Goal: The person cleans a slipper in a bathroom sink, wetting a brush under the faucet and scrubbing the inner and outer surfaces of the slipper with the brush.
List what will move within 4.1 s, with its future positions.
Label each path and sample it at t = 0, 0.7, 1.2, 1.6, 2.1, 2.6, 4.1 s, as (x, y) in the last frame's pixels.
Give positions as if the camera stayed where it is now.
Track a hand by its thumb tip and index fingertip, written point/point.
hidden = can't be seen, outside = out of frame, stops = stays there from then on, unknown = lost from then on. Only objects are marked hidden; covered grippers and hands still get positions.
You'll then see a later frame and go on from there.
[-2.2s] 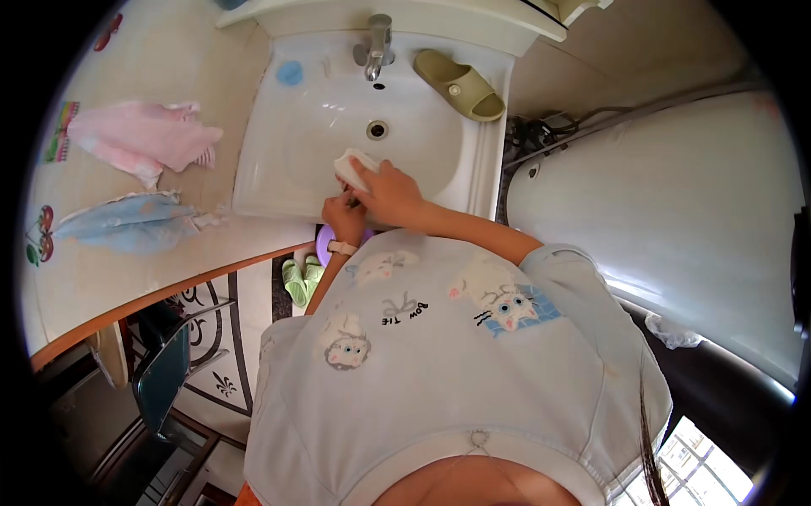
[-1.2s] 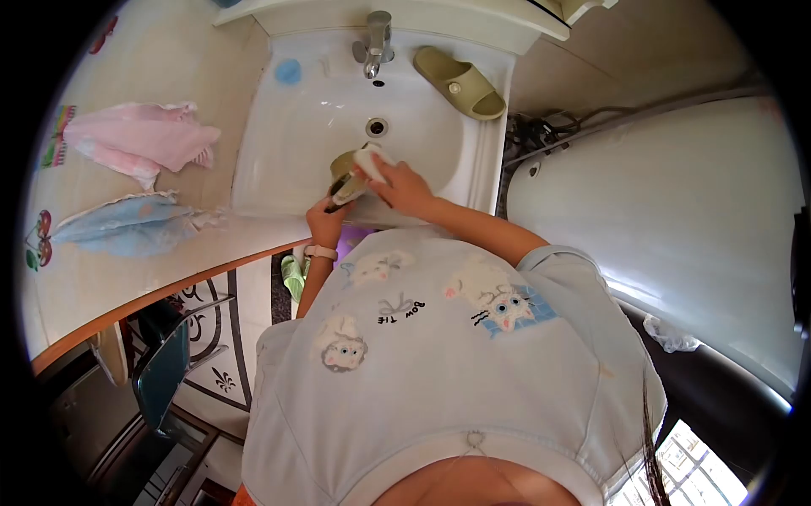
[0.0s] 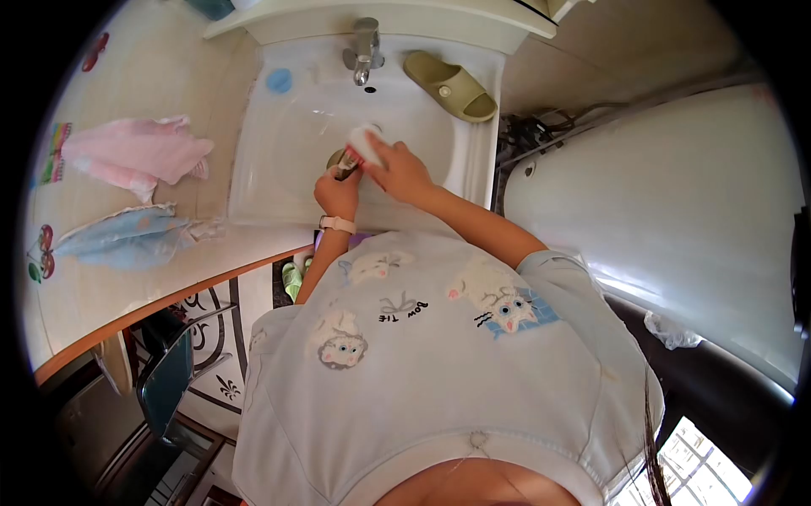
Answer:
olive green slipper: (345, 162) (363, 170) (365, 169) (359, 173) (359, 177) stops
white scrub brush with red bristles: (366, 145) (388, 155) (377, 143) (368, 149) (372, 153) (374, 156) (379, 160)
left hand: (363, 167)/(348, 173) (355, 173)/(349, 153) (359, 166)/(350, 167) (361, 172)/(348, 169) (353, 183)/(346, 187) (355, 181)/(344, 183) (338, 191)/(331, 187)
right hand: (367, 175)/(370, 141) (384, 149)/(392, 132) (375, 166)/(376, 133) (372, 174)/(372, 143) (372, 177)/(370, 147) (373, 173)/(376, 148) (376, 162)/(386, 149)

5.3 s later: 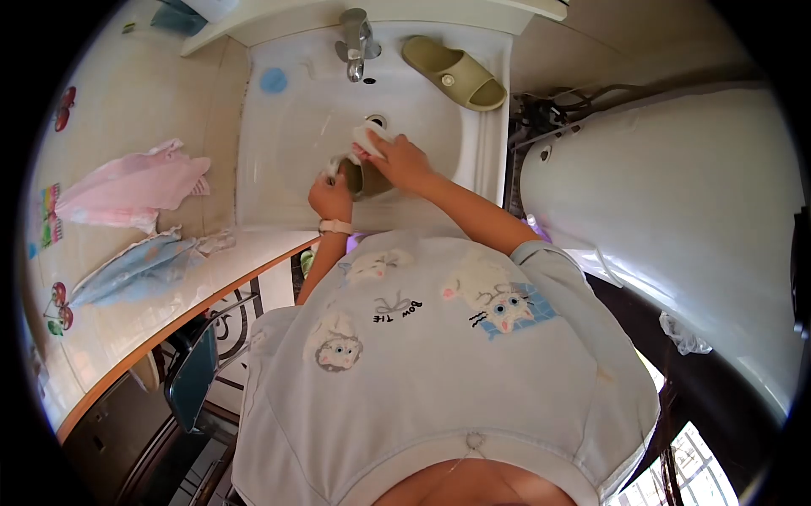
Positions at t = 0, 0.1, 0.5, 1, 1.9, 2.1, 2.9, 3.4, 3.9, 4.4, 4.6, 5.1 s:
olive green slipper: (361, 177) (363, 179) (376, 176) (365, 174) (370, 158) (373, 157) (377, 164) (355, 157) (342, 161) (338, 158) (341, 144) (343, 144)
white scrub brush with red bristles: (371, 140) (373, 143) (363, 179) (383, 163) (406, 161) (414, 161) (413, 135) (395, 129) (370, 124) (375, 111) (361, 142) (379, 118)
left hand: (341, 170)/(333, 178) (338, 177)/(330, 188) (342, 193)/(338, 204) (347, 197)/(343, 201) (390, 181)/(395, 178) (394, 190)/(386, 185) (396, 154)/(405, 149) (370, 132)/(384, 125) (355, 133)/(371, 123) (349, 131)/(368, 120) (339, 131)/(357, 120) (336, 133)/(353, 119)
right hand: (366, 162)/(365, 133) (374, 159)/(378, 134) (375, 192)/(367, 164) (384, 187)/(380, 159) (402, 154)/(415, 138) (411, 152)/(420, 145) (408, 156)/(414, 124) (391, 149)/(395, 115) (366, 145)/(372, 111) (370, 139)/(378, 102) (360, 170)/(360, 132) (374, 149)/(377, 111)

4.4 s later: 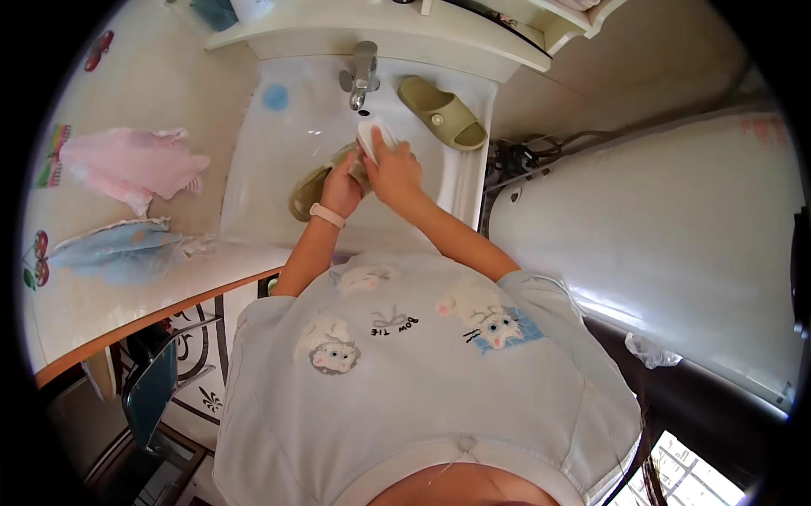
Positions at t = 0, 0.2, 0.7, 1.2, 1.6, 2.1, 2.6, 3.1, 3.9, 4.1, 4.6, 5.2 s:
olive green slipper: (332, 178) (337, 165) (340, 165) (346, 170) (331, 176) (325, 174) (336, 171) (334, 161) (347, 153) (343, 156) (339, 149) (340, 149)
white scrub brush with red bristles: (375, 138) (359, 164) (378, 145) (351, 164) (375, 145) (346, 156) (345, 158) (360, 140) (332, 165) (343, 149) (378, 125) (379, 134)
left hand: (347, 154)/(365, 146) (338, 153)/(354, 145) (336, 153)/(353, 143) (308, 154)/(356, 149) (302, 158)/(353, 148) (301, 161)/(348, 152) (304, 156)/(354, 154) (301, 147)/(344, 134) (316, 158)/(337, 148) (315, 152)/(337, 141) (307, 157)/(332, 144) (334, 139)/(354, 131)
right hand: (366, 163)/(378, 130) (355, 190)/(359, 155) (370, 172)/(377, 138) (347, 193)/(346, 159) (360, 173)/(371, 140) (341, 185)/(340, 149) (354, 179)/(353, 145) (357, 163)/(357, 129) (345, 169)/(339, 137) (345, 179)/(340, 141) (371, 148)/(380, 114) (370, 165)/(379, 126)

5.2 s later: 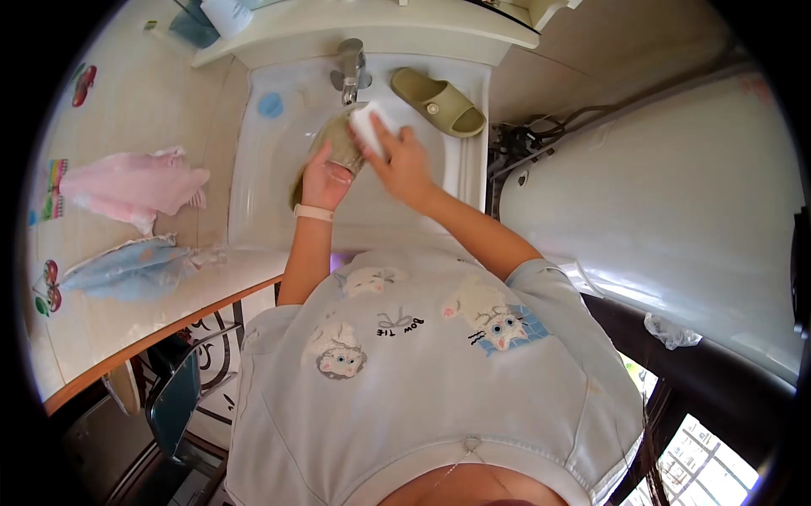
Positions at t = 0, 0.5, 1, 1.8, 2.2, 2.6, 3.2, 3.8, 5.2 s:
olive green slipper: (335, 148) (337, 163) (345, 164) (352, 154) (364, 160) (365, 163) (356, 170) (371, 172) (364, 163)
white scrub brush with red bristles: (370, 129) (385, 130) (401, 129) (382, 143) (409, 167) (417, 181) (368, 185) (378, 177) (374, 162)
left hand: (328, 139)/(347, 128) (352, 149)/(355, 138) (355, 152)/(361, 143) (337, 146)/(347, 138) (347, 159)/(355, 160) (353, 187)/(349, 186) (346, 181)/(359, 176) (354, 178)/(373, 174) (350, 169)/(368, 160)
right hand: (365, 160)/(370, 121) (382, 156)/(387, 120) (397, 152)/(398, 118) (371, 147)/(374, 132) (399, 164)/(402, 159) (409, 179)/(415, 172) (367, 200)/(372, 183) (376, 194)/(380, 178) (368, 171)/(379, 163)

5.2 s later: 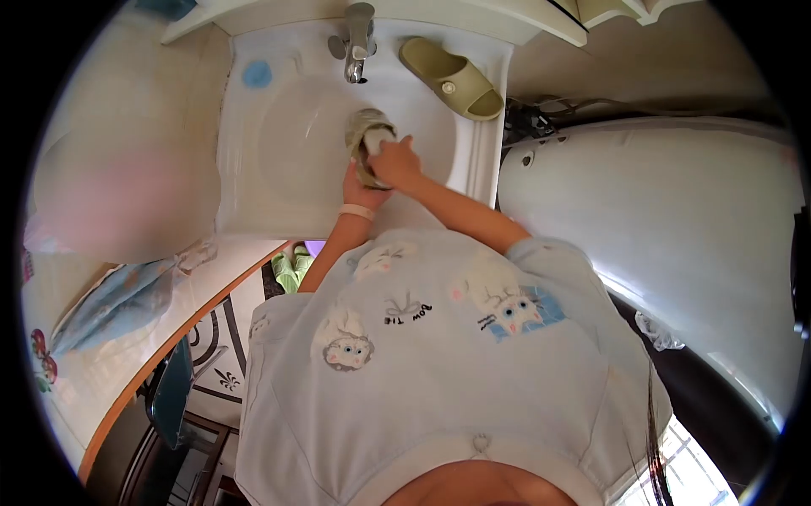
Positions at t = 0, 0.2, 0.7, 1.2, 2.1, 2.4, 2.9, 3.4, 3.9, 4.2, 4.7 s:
olive green slipper: (367, 144) (367, 142) (356, 136) (372, 149) (360, 150) (360, 149) (375, 151) (377, 161) stops
white scrub brush with red bristles: (379, 143) (379, 137) (367, 156) (409, 156) (381, 155) (379, 152) (384, 155) (400, 163) (388, 159) (396, 161) (414, 162)
left hand: (352, 152)/(372, 141) (354, 159)/(373, 149) (338, 159)/(359, 145) (385, 191)/(384, 182) (366, 154)/(341, 152) (365, 158)/(338, 150) (363, 151)/(343, 123) (344, 137)/(353, 131) (340, 144)/(347, 135) (337, 150)/(345, 138) (337, 151)/(345, 142)
right hand: (372, 154)/(384, 144) (371, 153)/(381, 142) (371, 176)/(380, 163) (410, 172)/(419, 154) (388, 172)/(377, 154) (387, 169)/(372, 154) (395, 169)/(384, 153) (421, 175)/(411, 162) (395, 173)/(387, 157) (413, 177)/(407, 163) (426, 177)/(413, 159)

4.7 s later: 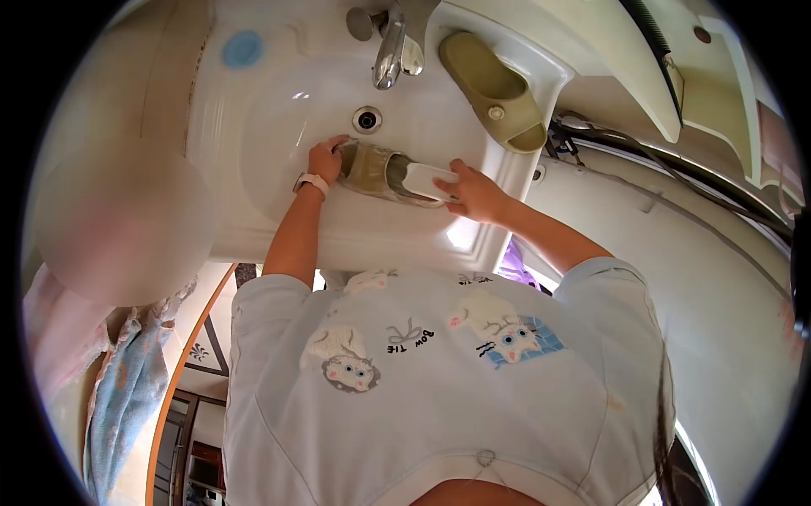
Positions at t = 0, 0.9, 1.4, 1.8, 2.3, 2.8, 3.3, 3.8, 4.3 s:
olive green slipper: (384, 173) (385, 176) (383, 171) (383, 172) (380, 172) (379, 173) (329, 154) (352, 171) (357, 152)
white scrub brush with red bristles: (431, 182) (414, 181) (401, 168) (408, 175) (397, 169) (397, 168) (462, 158) (364, 168) (361, 151)
left hand: (336, 150)/(347, 138) (340, 153)/(347, 142) (336, 152)/(343, 139) (337, 154)/(344, 141) (336, 151)/(344, 138) (334, 153)/(341, 141) (284, 178)/(287, 170) (335, 203)/(339, 198) (357, 197)/(345, 187)
right hand: (443, 203)/(429, 179) (435, 198)/(426, 181) (410, 190)/(396, 171) (421, 197)/(407, 178) (407, 194)/(396, 174) (403, 189)/(391, 169) (469, 175)/(468, 144) (372, 196)/(380, 158) (367, 180)/(368, 147)

